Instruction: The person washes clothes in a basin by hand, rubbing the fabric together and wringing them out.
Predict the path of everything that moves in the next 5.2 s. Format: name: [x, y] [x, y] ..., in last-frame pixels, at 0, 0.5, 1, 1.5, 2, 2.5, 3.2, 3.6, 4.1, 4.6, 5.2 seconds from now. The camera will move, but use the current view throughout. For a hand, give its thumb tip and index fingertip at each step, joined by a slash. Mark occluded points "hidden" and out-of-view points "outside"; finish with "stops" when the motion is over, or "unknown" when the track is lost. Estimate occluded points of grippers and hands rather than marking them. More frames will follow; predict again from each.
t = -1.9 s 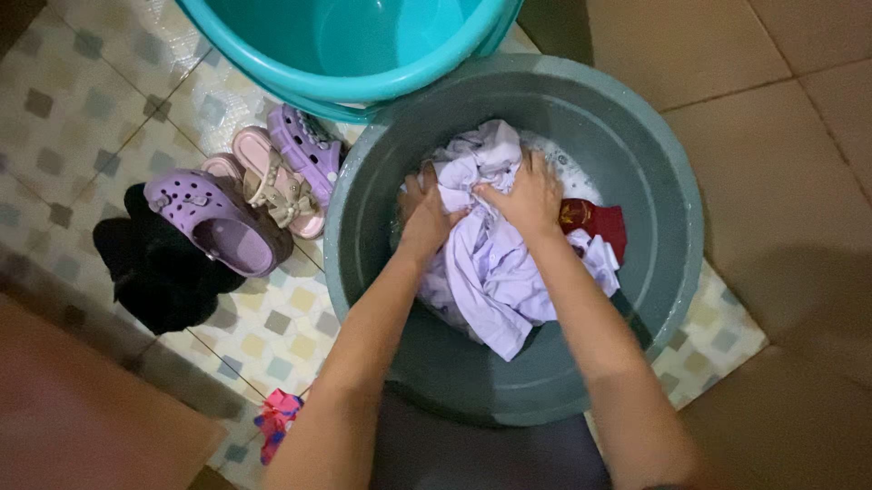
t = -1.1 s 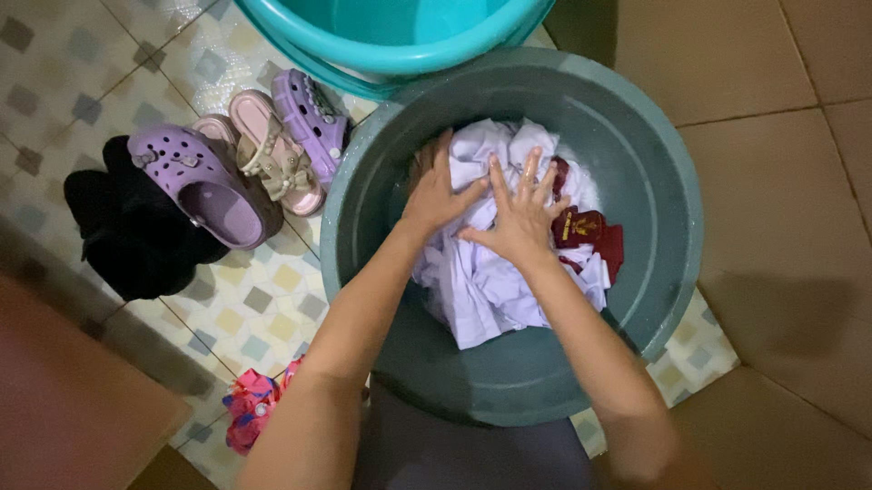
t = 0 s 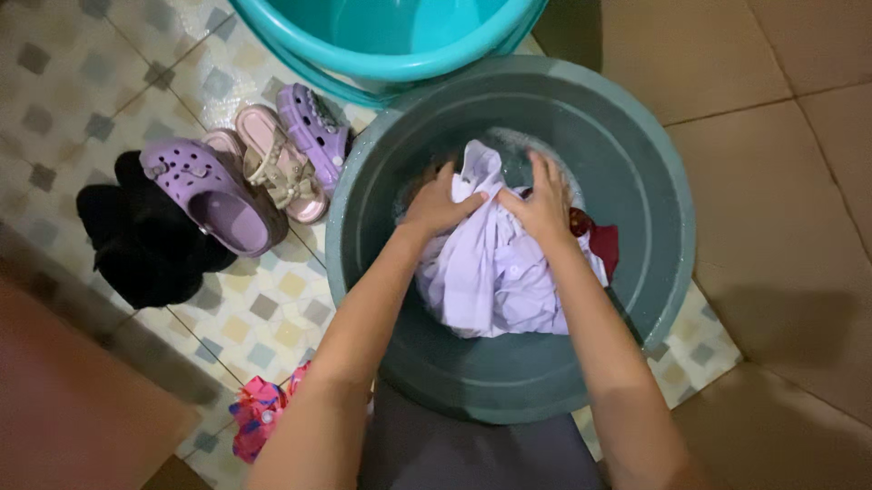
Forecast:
bundle of lavender and maroon clothes: [501, 250] [492, 260] [509, 227] [489, 227] [529, 183] [475, 229] [485, 188] [485, 195] [483, 196] [482, 193] [494, 195]
white garment: hidden hidden hidden hidden [449, 312] [449, 312] [431, 275] [455, 274] [435, 280] [419, 269] [421, 254]
left hand: [481, 198]/[448, 164] [474, 190]/[462, 186] [481, 180]/[440, 133] [455, 155]/[426, 145] [441, 76]/[462, 98] [416, 187]/[399, 162] [438, 169]/[412, 140] [437, 159]/[424, 121] [406, 180]/[443, 148] [403, 185]/[438, 150] [413, 189]/[445, 155]
right hand: [499, 198]/[528, 161] [475, 211]/[490, 211] [530, 176]/[549, 145] [499, 183]/[501, 184] [541, 175]/[554, 134] [473, 243]/[485, 212] [457, 281]/[430, 254] [457, 246]/[486, 235] [438, 305]/[408, 264] [430, 239]/[421, 234] [428, 260]/[420, 228]

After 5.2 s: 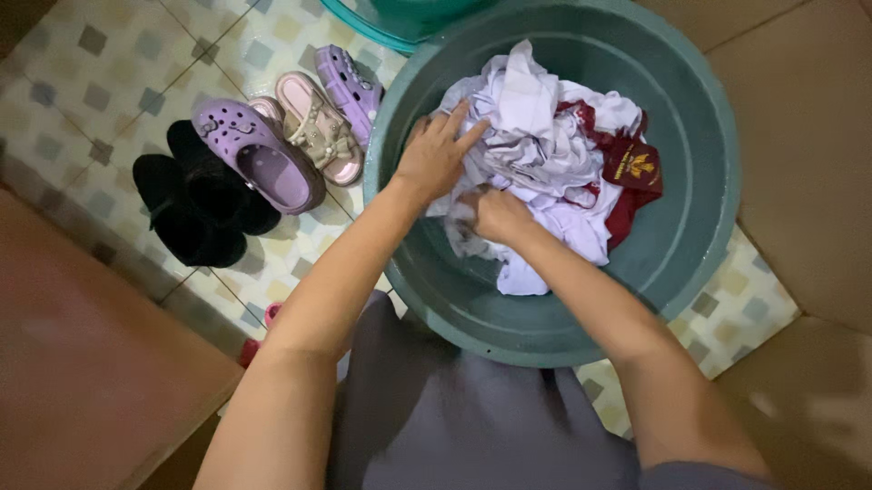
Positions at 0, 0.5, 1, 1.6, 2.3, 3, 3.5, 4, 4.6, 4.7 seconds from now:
grey-green plastic basin: [550, 180] [550, 180] [550, 180] [550, 180] [629, 235] [716, 291] [740, 299] stops
bundle of lavender and maroon clothes: [540, 157] [525, 149] [521, 145] [526, 149] [526, 149] [690, 253] [697, 263] [684, 257] [651, 264] [650, 264]
white garment: [466, 229] [452, 248] [480, 220] [666, 316] stops
left hand: [455, 159]/[486, 120] [445, 152]/[471, 108] [461, 143]/[465, 97] [458, 106]/[465, 64] [537, 106]/[544, 48] [605, 143]/[613, 115] [654, 148]/[654, 147] [694, 229]/[717, 168] [645, 214]/[622, 163] [642, 211]/[616, 159]
right hand: [472, 234]/[463, 203] [464, 247]/[438, 234] [473, 196]/[473, 200] [618, 162]/[627, 134] [692, 262]/[723, 234] [742, 260]/[775, 218] [715, 248]/[759, 201] [698, 229]/[725, 213] [700, 253]/[713, 258] [703, 240]/[727, 236]

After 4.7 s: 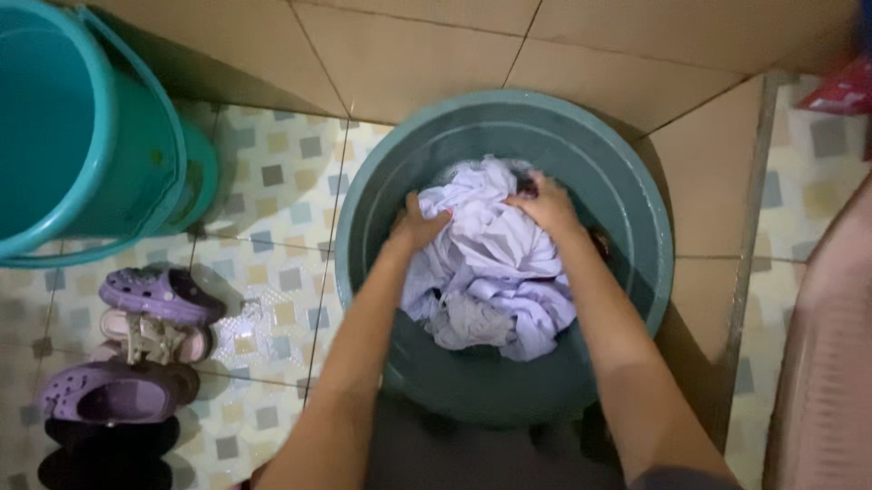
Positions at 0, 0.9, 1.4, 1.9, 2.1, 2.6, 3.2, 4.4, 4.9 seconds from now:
bundle of lavender and maroon clothes: [490, 245] [482, 222] [485, 242] [475, 256] [468, 232] [489, 226] [478, 242] [466, 248] [449, 233]
white garment: [471, 321] [471, 321] [471, 321] [471, 321] [471, 321] [471, 321] [471, 321] [464, 283] [481, 217]
left hand: [451, 213]/[409, 189] [442, 141]/[454, 147] [446, 226]/[428, 186] [444, 231]/[425, 214] [464, 195]/[445, 168] [465, 213]/[447, 159] [455, 236]/[446, 213] [431, 240]/[428, 217] [469, 216]/[481, 215]
right hand: [502, 202]/[528, 180] [500, 229]/[514, 171] [483, 180]/[491, 164] [448, 229]/[467, 204] [469, 196]/[496, 182] [501, 175]/[512, 162] [480, 232]/[493, 217] [460, 259]/[458, 258] [500, 189]/[501, 172]

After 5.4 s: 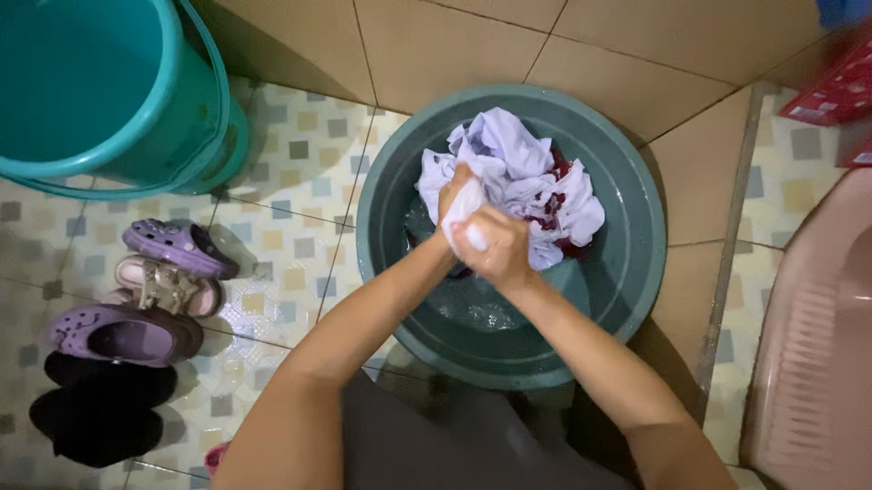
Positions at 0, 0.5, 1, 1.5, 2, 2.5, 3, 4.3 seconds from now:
bundle of lavender and maroon clothes: [518, 174] [518, 174] [518, 174] [518, 174] [518, 174] [518, 174] [532, 206] [541, 235]
white garment: [467, 218] [523, 193] [516, 197] [492, 200] [469, 217] [496, 207] [443, 190] [484, 185]
left hand: [468, 169]/[484, 177] [474, 187]/[482, 177] [482, 155]/[466, 158] [473, 161]/[497, 176] [466, 148]/[478, 173] [506, 214]/[503, 185] [441, 149]/[454, 151] [483, 163]/[497, 150]
right hand: [462, 227]/[477, 222] [592, 129]/[590, 133] [529, 176]/[530, 148] [491, 165]/[492, 171] [468, 199]/[471, 204] [543, 138]/[526, 157] [477, 248]/[470, 241] [549, 166]/[560, 138]

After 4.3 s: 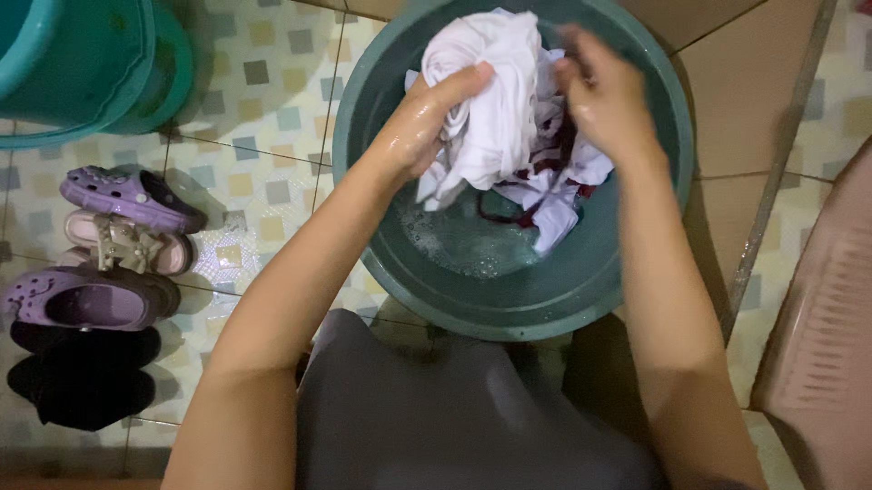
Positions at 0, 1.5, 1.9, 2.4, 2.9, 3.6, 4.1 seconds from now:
bundle of lavender and maroon clothes: [552, 163] [507, 155] [512, 117] [507, 135] [512, 123] [508, 133] [468, 103]
white garment: [484, 102] [468, 211] [468, 211] [468, 211] [468, 211] [463, 231] [499, 76]
left hand: [482, 74]/[499, 56] [451, 117]/[439, 123] [466, 110]/[458, 38] [477, 144]/[477, 95] [470, 126]/[456, 92] [437, 157]/[438, 119] [422, 8]/[485, 20]
right hand: [562, 77]/[577, 39] [511, 121]/[523, 116] [529, 153]/[560, 72] [527, 155]/[560, 113] [533, 167]/[558, 93] [481, 223]/[490, 201] [547, 68]/[524, 54]

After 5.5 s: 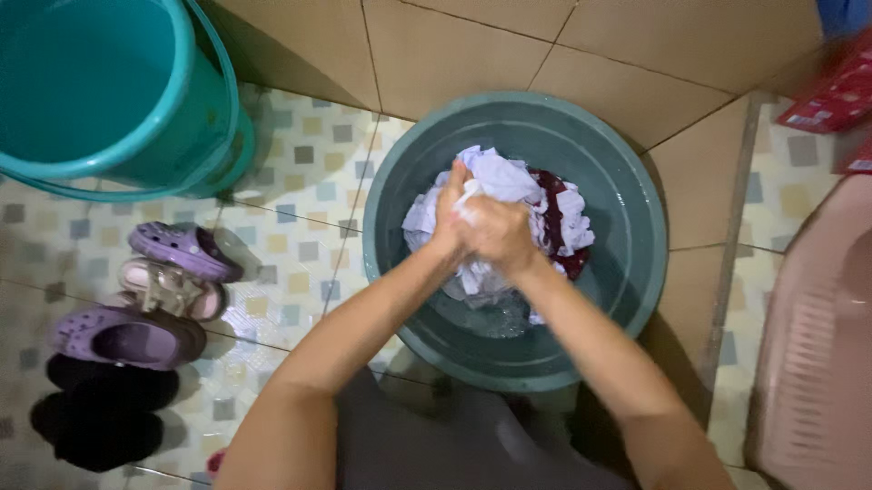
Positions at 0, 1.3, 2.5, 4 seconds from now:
white garment: [474, 218] [499, 210] [482, 187] [482, 199]
left hand: [460, 154]/[476, 182] [478, 167]/[509, 172] [467, 164]/[489, 158] [467, 156]/[492, 189]
right hand: [464, 214]/[474, 210] [516, 140]/[521, 158] [481, 209]/[491, 143] [456, 213]/[470, 221]

